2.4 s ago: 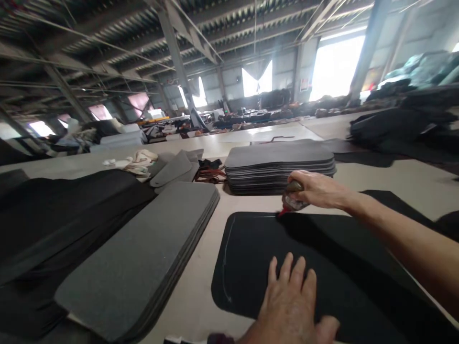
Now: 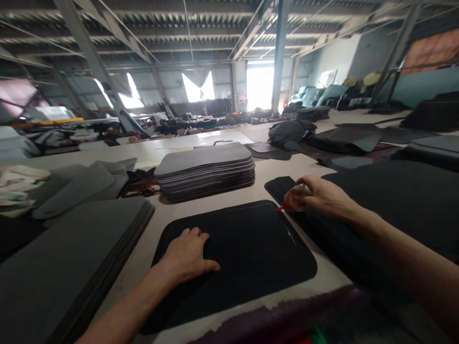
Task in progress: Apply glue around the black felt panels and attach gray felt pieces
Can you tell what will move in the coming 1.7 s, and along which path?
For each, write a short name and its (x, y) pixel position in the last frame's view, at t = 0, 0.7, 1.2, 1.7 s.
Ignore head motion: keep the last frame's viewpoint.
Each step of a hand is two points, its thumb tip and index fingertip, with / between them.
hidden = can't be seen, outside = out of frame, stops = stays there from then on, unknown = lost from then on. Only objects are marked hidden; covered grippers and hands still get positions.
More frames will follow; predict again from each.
glue bottle with red nozzle: (298, 198) (367, 262) (363, 258) (337, 264)
left hand: (218, 267)/(208, 240) (220, 265)/(208, 238) (220, 264)/(208, 238) (200, 246)/(205, 235)
right hand: (301, 197)/(297, 187) (368, 265)/(358, 238) (361, 261)/(354, 237) (332, 265)/(328, 245)

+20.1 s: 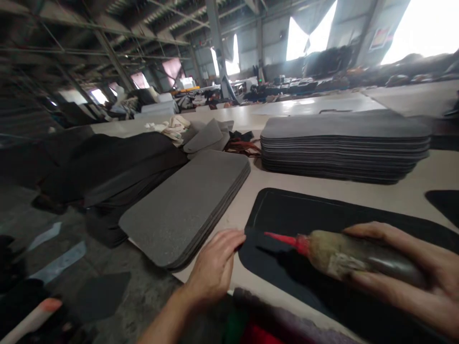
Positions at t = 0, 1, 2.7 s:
glue bottle with red nozzle: (355, 258) (277, 259) (297, 266)
right hand: (350, 265)/(342, 237) (287, 245)/(283, 236) (301, 243)/(301, 241)

